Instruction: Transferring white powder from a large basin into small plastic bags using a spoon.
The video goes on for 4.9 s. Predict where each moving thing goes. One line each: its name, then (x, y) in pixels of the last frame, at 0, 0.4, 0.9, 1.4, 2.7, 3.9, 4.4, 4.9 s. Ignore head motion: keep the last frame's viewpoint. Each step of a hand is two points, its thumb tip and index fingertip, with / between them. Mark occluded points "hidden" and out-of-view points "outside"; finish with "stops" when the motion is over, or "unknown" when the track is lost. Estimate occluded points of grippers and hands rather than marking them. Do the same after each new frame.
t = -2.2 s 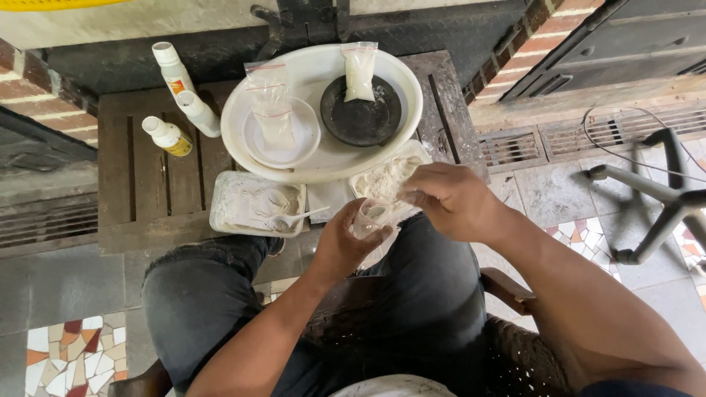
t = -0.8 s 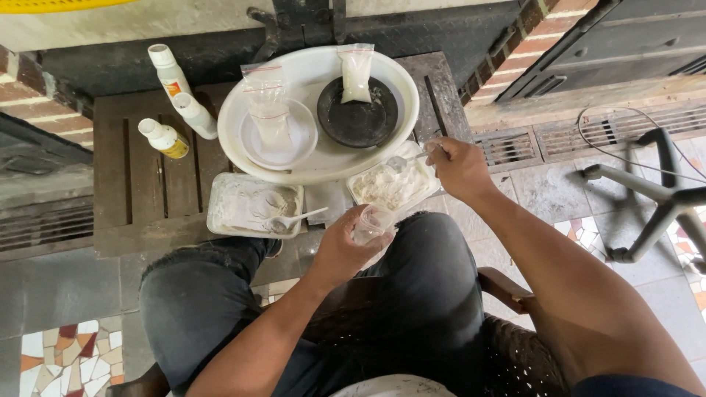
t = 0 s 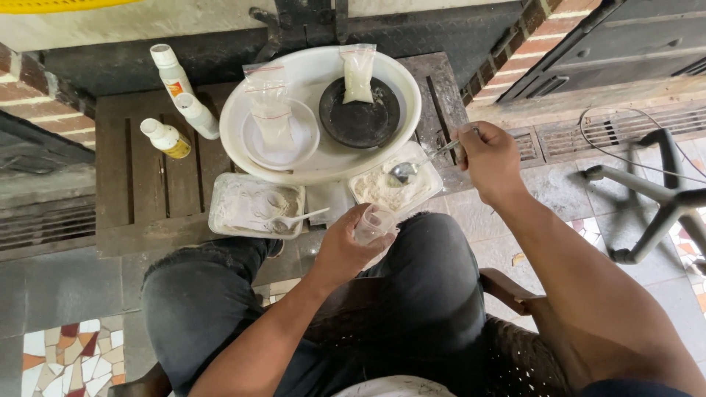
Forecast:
metal spoon: (432, 156) (415, 176) (420, 167) (416, 160) (417, 160) (420, 171) (402, 196) (406, 189)
right hand: (467, 131)/(452, 140) (450, 146)/(434, 158) (451, 147)/(441, 153) (433, 151)/(428, 156) (437, 150)/(430, 156) (458, 133)/(441, 149) (414, 178)/(413, 186) (425, 167)/(419, 177)

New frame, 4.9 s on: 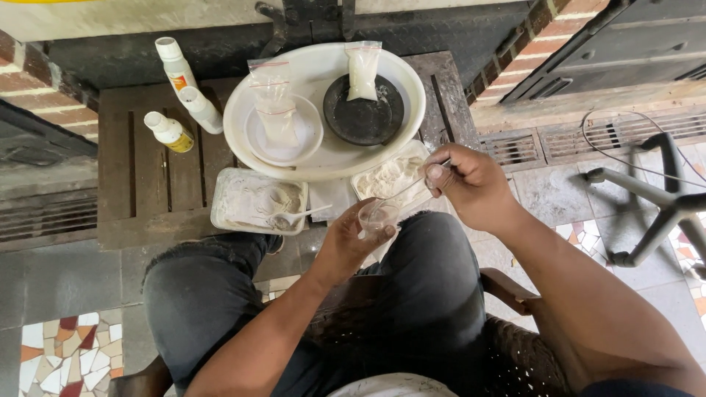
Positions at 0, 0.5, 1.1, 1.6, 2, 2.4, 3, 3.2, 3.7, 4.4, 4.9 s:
metal spoon: (410, 187) (429, 157) (421, 158) (416, 160) (421, 160) (428, 155) (435, 152) (441, 151) (419, 173) (416, 164) (395, 172)
left hand: (399, 228)/(383, 202) (391, 234)/(374, 207) (396, 239)/(378, 210) (397, 245)/(379, 212) (400, 241)/(381, 208) (398, 243)/(380, 211) (397, 242)/(378, 211) (397, 241)/(379, 210) (391, 233)/(374, 204) (393, 237)/(375, 210) (398, 246)/(384, 217)
right hand: (430, 166)/(423, 175) (465, 128)/(452, 141) (426, 162)/(427, 155) (427, 160)/(423, 154) (430, 156)/(427, 153) (438, 150)/(435, 145) (455, 140)/(446, 146) (466, 134)/(456, 143) (449, 143)/(437, 157) (438, 146)/(432, 152) (415, 167)/(407, 161)

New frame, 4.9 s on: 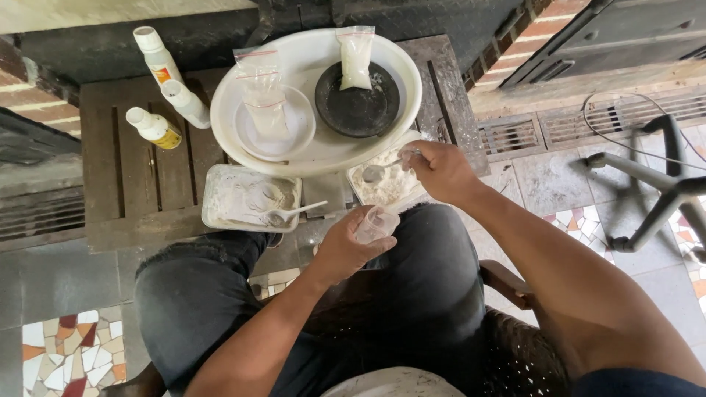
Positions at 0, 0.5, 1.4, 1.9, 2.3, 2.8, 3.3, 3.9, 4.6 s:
metal spoon: (392, 164) (378, 176) (416, 161) (420, 155) (420, 155) (418, 158) (421, 153) (383, 171) (379, 176)
small clear plastic bag: (375, 225) (392, 240) stops
left hand: (395, 243)/(381, 212) (409, 262)/(397, 230) (406, 256)/(399, 231) (407, 259)/(398, 234) (407, 259)/(397, 233) (413, 256)/(400, 231) (411, 254)/(397, 231) stops
right hand: (412, 159)/(403, 153) (393, 181)/(387, 177) (426, 161)/(420, 165) (427, 159)/(438, 171) (428, 148)/(441, 168) (422, 154)/(434, 163) (424, 150)/(429, 159) (396, 180)/(398, 183) (400, 182)/(391, 175)

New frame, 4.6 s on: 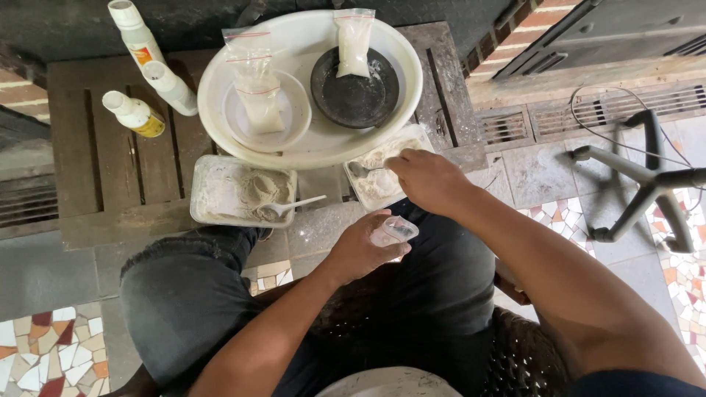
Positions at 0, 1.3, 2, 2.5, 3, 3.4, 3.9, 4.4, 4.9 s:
metal spoon: (377, 169) (428, 142) (387, 168) (389, 182) (391, 191) (387, 191) (383, 184) (400, 169) (399, 162)
right hand: (399, 176)/(390, 168) (444, 156)/(435, 152) (400, 180)/(394, 168) (400, 181)/(409, 188) (405, 186)/(412, 194) (399, 187)/(409, 196) (397, 180)/(408, 191) (405, 177)/(402, 166) (407, 158)/(404, 158)

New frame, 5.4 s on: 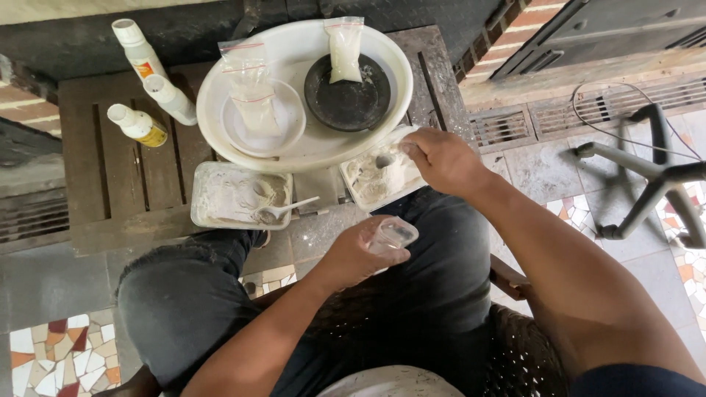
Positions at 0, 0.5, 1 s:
metal spoon: (398, 153) (406, 155) (414, 146)
small clear plastic bag: (393, 236) (358, 204) (363, 206)
left hand: (417, 256)/(402, 219) (382, 217)/(361, 185) (386, 219)/(363, 188)
right hand: (406, 146)/(405, 148) (414, 142)/(413, 145) (424, 132)/(425, 134)

